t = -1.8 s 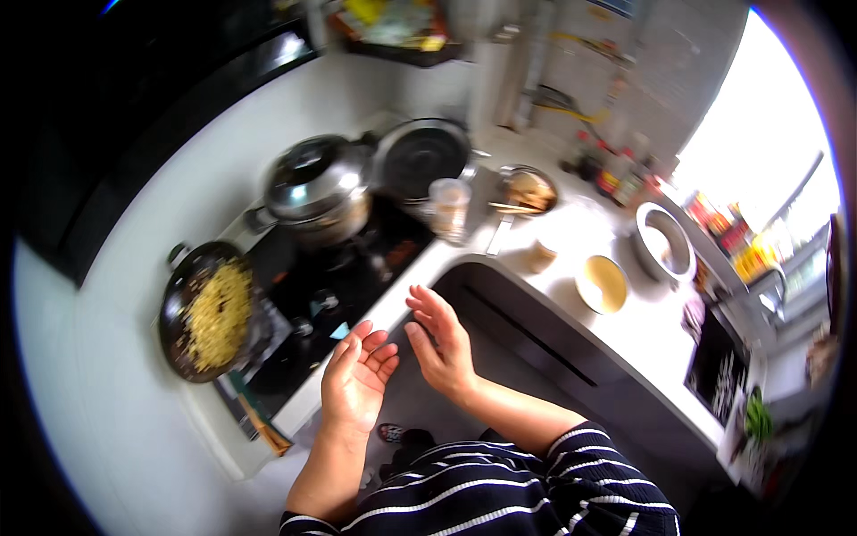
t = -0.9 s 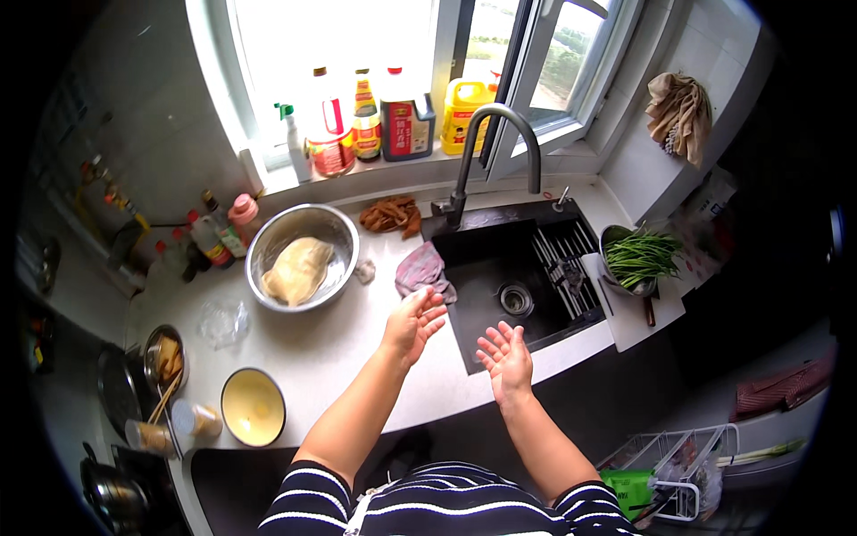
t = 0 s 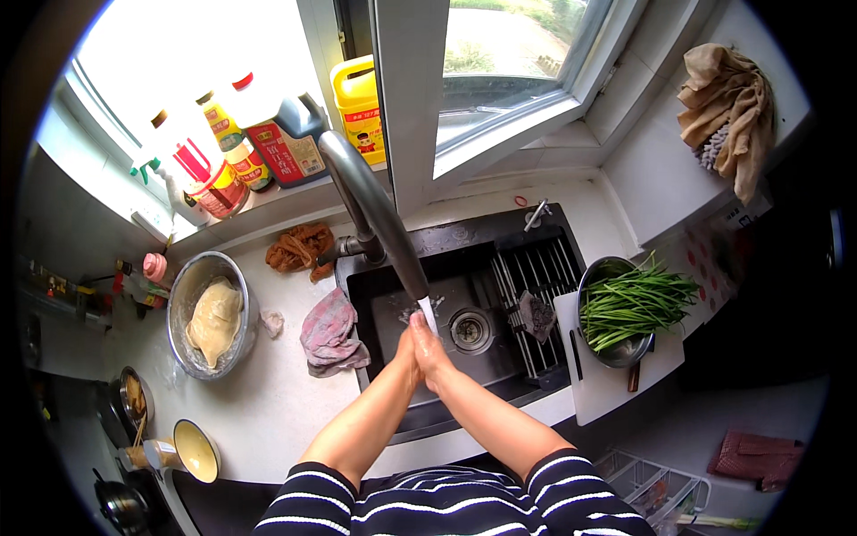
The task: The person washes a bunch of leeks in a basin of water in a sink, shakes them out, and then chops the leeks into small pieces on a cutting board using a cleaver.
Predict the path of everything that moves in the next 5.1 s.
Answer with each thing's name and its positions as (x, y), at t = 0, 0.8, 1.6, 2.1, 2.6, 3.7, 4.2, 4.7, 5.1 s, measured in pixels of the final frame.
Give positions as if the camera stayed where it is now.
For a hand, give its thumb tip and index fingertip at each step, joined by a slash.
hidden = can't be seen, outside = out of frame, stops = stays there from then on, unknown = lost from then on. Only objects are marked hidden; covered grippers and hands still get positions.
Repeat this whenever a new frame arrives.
left hand: (415, 310)/(432, 317) (446, 341)/(457, 340) (431, 335)/(436, 331) (438, 335)/(445, 331) (430, 334)/(434, 340) (397, 329)/(393, 306) (444, 360)/(428, 344) (442, 364)/(439, 354) (453, 383)/(441, 366)
right hand: (414, 317)/(412, 317) (441, 320)/(433, 328) (425, 329)/(428, 335) (442, 331)/(438, 339) (429, 335)/(421, 339) (459, 316)/(465, 319) (471, 356)/(475, 336) (486, 378)/(485, 356) (486, 393)/(498, 365)

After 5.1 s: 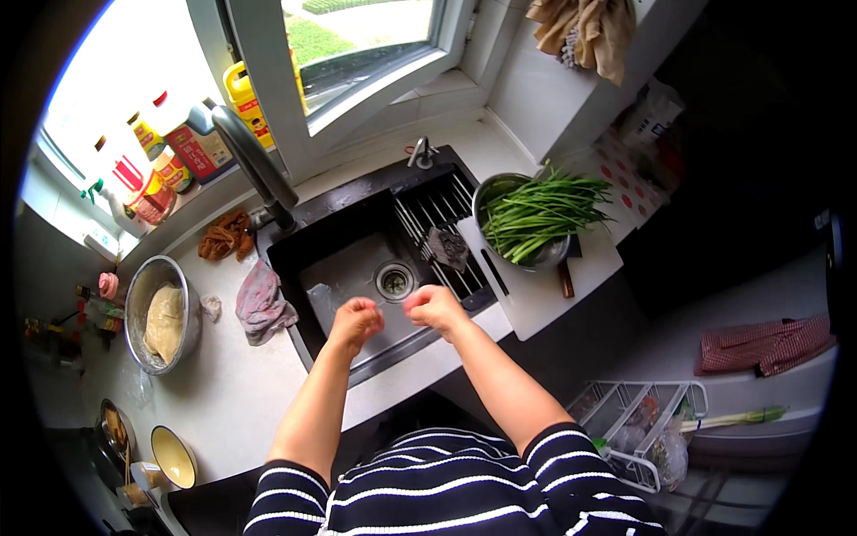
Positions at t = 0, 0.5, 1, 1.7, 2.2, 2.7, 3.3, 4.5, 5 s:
steel basin: (521, 222) (521, 222) (521, 222) (520, 225) (425, 253) (366, 314) (281, 378) stops
handful of green leeks: (541, 206) (541, 206) (541, 206) (546, 202) (467, 175) (416, 226) (297, 311) (292, 326) (296, 313)
pile of green leeks: (545, 224) (545, 224) (545, 224) (552, 218) (470, 202) (421, 256) (310, 328) (311, 336) (307, 325)
left hand: (381, 319)/(369, 308) (406, 274)/(383, 270) (456, 241)/(429, 246) (487, 267)/(487, 266) (398, 326)/(398, 322) (346, 382)/(349, 381) (287, 429)/(290, 428) (277, 414)/(257, 423) (349, 406)/(323, 406)
right hand: (411, 318)/(418, 291) (429, 317)/(424, 271) (487, 295)/(466, 266) (567, 252)/(562, 245) (537, 269)/(524, 251) (503, 272)/(481, 244) (392, 311)/(390, 290) (323, 347)/(327, 341) (289, 377)/(258, 356)

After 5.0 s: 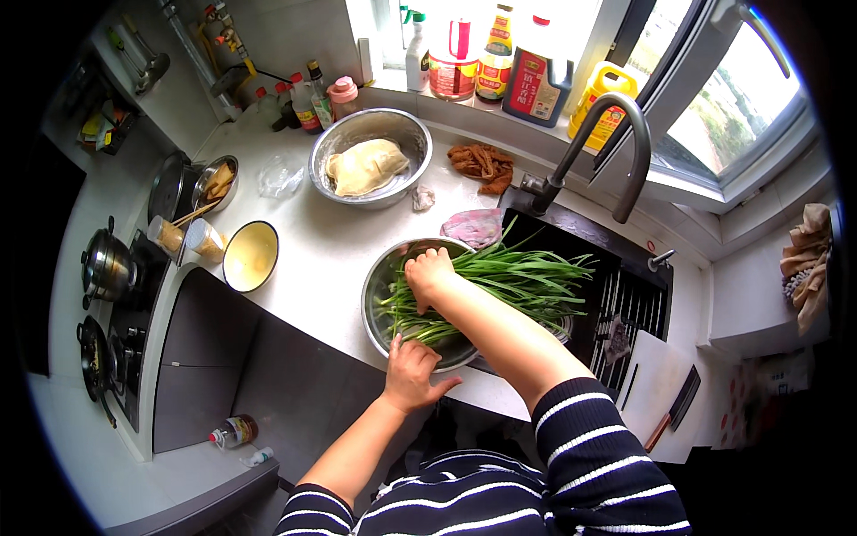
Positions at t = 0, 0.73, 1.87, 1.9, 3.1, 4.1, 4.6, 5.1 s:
handful of green leeks: (493, 275) (492, 276) (488, 274) (488, 274) (485, 274) (483, 272) (467, 259) (430, 257)
left hand: (458, 379)/(437, 359) (396, 326)/(394, 329) (388, 314)/(387, 314) (387, 312)/(383, 313) (410, 319)/(400, 311) (411, 319)/(406, 316) (437, 307)/(413, 283) (450, 283)/(405, 217)
right hand: (426, 310)/(415, 269) (420, 287)/(418, 280) (405, 293)/(402, 290) (404, 293)/(401, 290) (409, 291)/(405, 276) (407, 297)/(403, 288) (373, 271)/(367, 260) (366, 240)/(359, 216)

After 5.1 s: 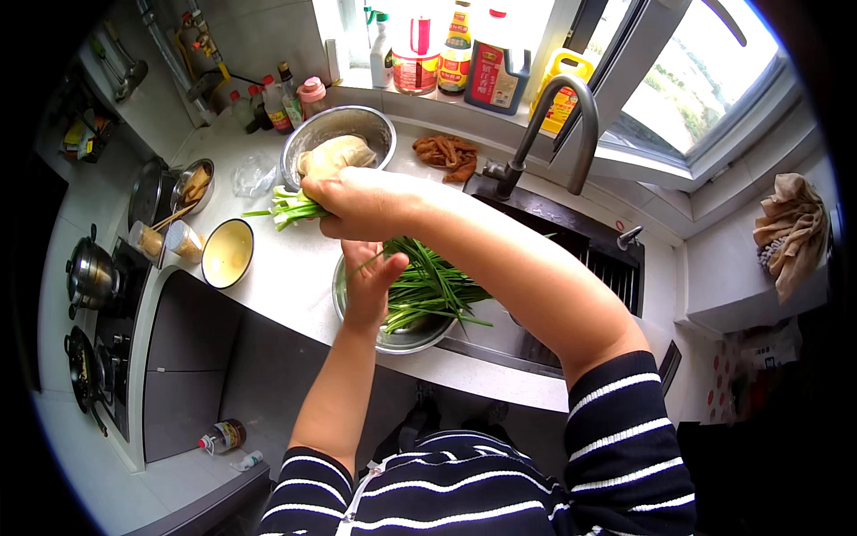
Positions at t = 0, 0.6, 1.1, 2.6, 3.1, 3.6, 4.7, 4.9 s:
handful of green leeks: (388, 234) (541, 136) (690, 254) (629, 380) (630, 385) (628, 388) (622, 339) (636, 343)
cleaver with wooden handle: (668, 367) (668, 367) (668, 367) (711, 393) (672, 397) (655, 377) (699, 395) (698, 396)
left hand: (407, 257)/(366, 201) (566, 132)/(565, 121) (712, 251)/(705, 249) (635, 383)/(637, 374) (621, 394)/(622, 381) (622, 394)/(621, 390) (630, 338)/(623, 328) (643, 344)/(636, 333)
right hand: (328, 222)/(322, 200) (500, 58)/(498, 23) (696, 346)/(709, 334) (684, 431)/(693, 416) (653, 437)/(658, 422) (641, 419)/(641, 408) (680, 432)/(682, 423) (679, 433)/(681, 426)

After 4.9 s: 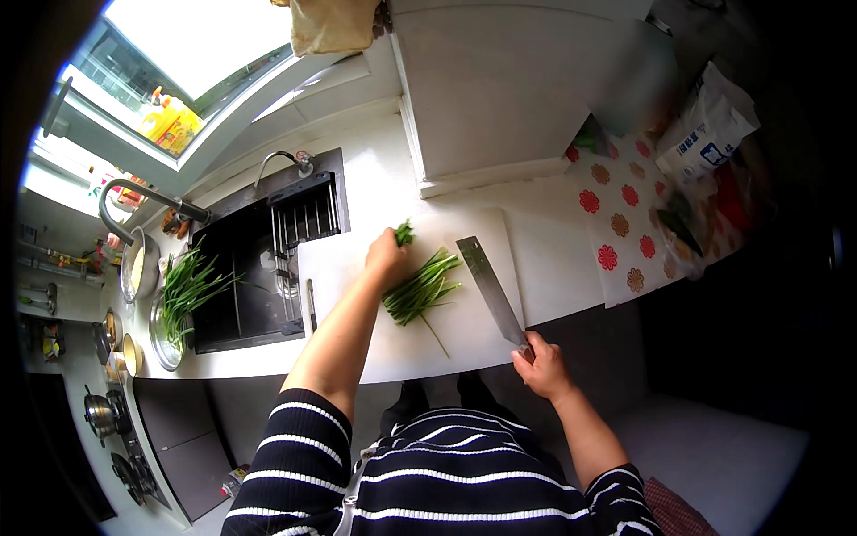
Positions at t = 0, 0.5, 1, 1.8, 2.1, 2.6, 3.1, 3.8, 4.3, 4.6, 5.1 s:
handful of green leeks: (395, 252) (407, 292) (389, 304) (388, 303) (384, 304) (385, 301) (386, 319) (387, 323) stops
cleaver with wooden handle: (491, 292) (487, 281) (465, 294) (492, 292) (490, 290) (482, 281) (464, 287) (444, 287) (438, 280) stops
left hand: (406, 248)/(394, 240) (443, 311)/(429, 261) (443, 312)/(422, 262) (436, 330)/(427, 257) (436, 321)/(426, 266) (433, 294)/(433, 264) (424, 309)/(427, 282) stops
right hand: (515, 354)/(519, 339) (510, 334)/(513, 323) (499, 342)/(499, 328) (504, 347)/(512, 335) (500, 346)/(507, 333) (489, 326)/(497, 324) (484, 331)/(488, 323) (474, 323)/(474, 314) (467, 318)/(466, 310) stops

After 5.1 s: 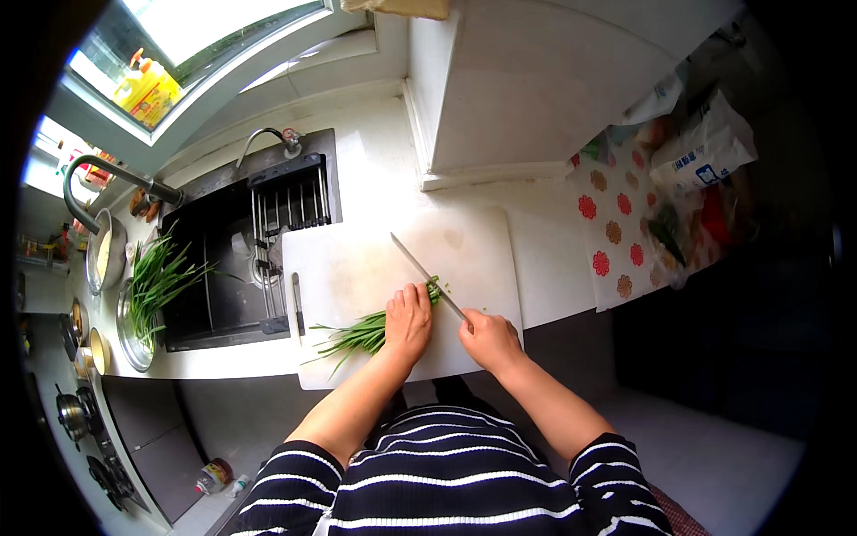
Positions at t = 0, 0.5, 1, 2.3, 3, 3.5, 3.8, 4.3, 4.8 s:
handful of green leeks: (379, 326) (375, 335) (372, 339) (372, 335) (370, 335) (369, 338) stops
cleaver with wooden handle: (430, 277) (413, 279) (411, 290) (404, 281) (412, 276) (410, 277) (411, 297) (417, 298) (405, 289)
left hand: (420, 306)/(419, 286) (413, 310)/(409, 289) (409, 311)/(404, 295) (424, 316)/(425, 305) (422, 318)/(415, 308) (419, 319)/(422, 313) stops
right hand: (464, 322)/(461, 314) (461, 324)/(459, 316) (461, 334)/(459, 326) (454, 318)/(449, 311) (456, 312)/(449, 305) (457, 318)/(453, 311) (465, 336)/(462, 325) (472, 335)/(469, 329) (459, 330)/(455, 325)

